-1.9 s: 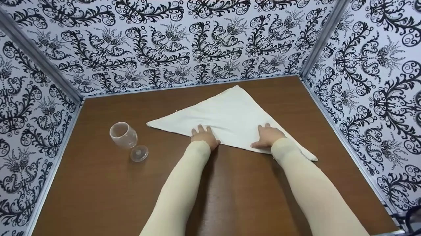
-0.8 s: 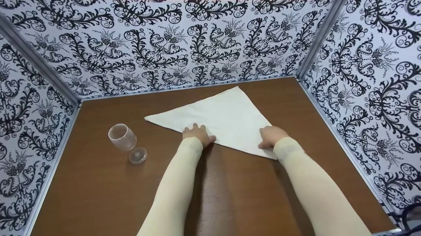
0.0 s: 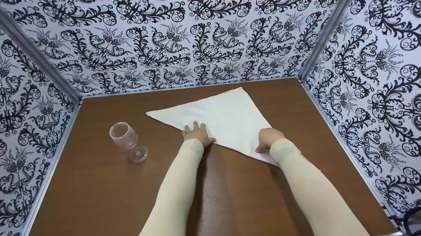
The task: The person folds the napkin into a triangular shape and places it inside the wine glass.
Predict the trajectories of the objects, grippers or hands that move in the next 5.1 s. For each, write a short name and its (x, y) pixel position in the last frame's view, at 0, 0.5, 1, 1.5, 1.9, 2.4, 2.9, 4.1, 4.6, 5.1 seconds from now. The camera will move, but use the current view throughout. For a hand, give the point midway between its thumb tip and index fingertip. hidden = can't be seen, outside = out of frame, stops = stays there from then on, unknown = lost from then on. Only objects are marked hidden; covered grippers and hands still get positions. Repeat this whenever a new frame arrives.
left hand: (211, 132) (211, 132) (217, 136) (217, 135) (216, 134) (220, 136) (217, 132) (222, 137) (224, 140) unknown
right hand: (263, 151) (257, 140) (256, 140) (254, 142) (253, 143) (252, 142) (249, 141) (246, 144) (248, 151) (245, 139)

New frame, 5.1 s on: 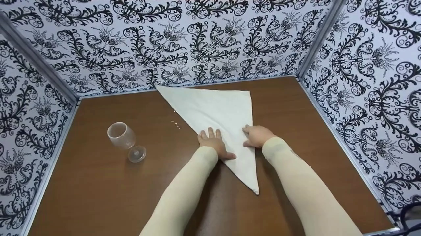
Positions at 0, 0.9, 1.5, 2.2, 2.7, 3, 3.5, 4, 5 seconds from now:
white cloth napkin: (222, 119) (222, 121) (223, 124) (223, 124) (223, 125) (223, 125) (223, 126) (223, 127) (223, 130)

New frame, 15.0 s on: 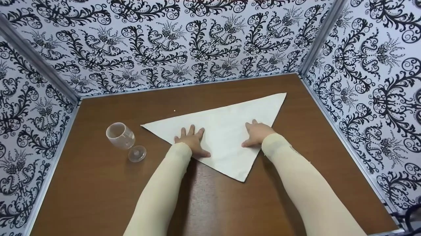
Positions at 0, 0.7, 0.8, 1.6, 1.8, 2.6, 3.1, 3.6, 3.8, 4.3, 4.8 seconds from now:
white cloth napkin: (224, 130) (224, 129) (223, 129) (220, 129) (220, 129) (217, 129) (216, 128) (215, 126) stops
right hand: (246, 136) (245, 136) (245, 136) (242, 138) (241, 139) (234, 144) (231, 147) (229, 149) stops

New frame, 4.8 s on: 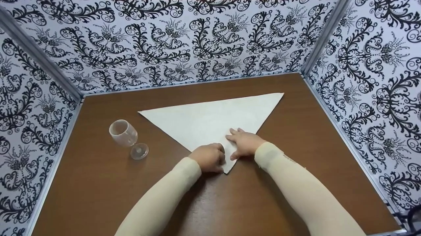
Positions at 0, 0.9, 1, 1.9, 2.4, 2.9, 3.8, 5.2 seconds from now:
left hand: (223, 170) (223, 162) (223, 161) (222, 161) (223, 159) (218, 161) (219, 162) (222, 162)
right hand: (229, 148) (233, 164) (232, 165) (228, 158) (229, 158) stops

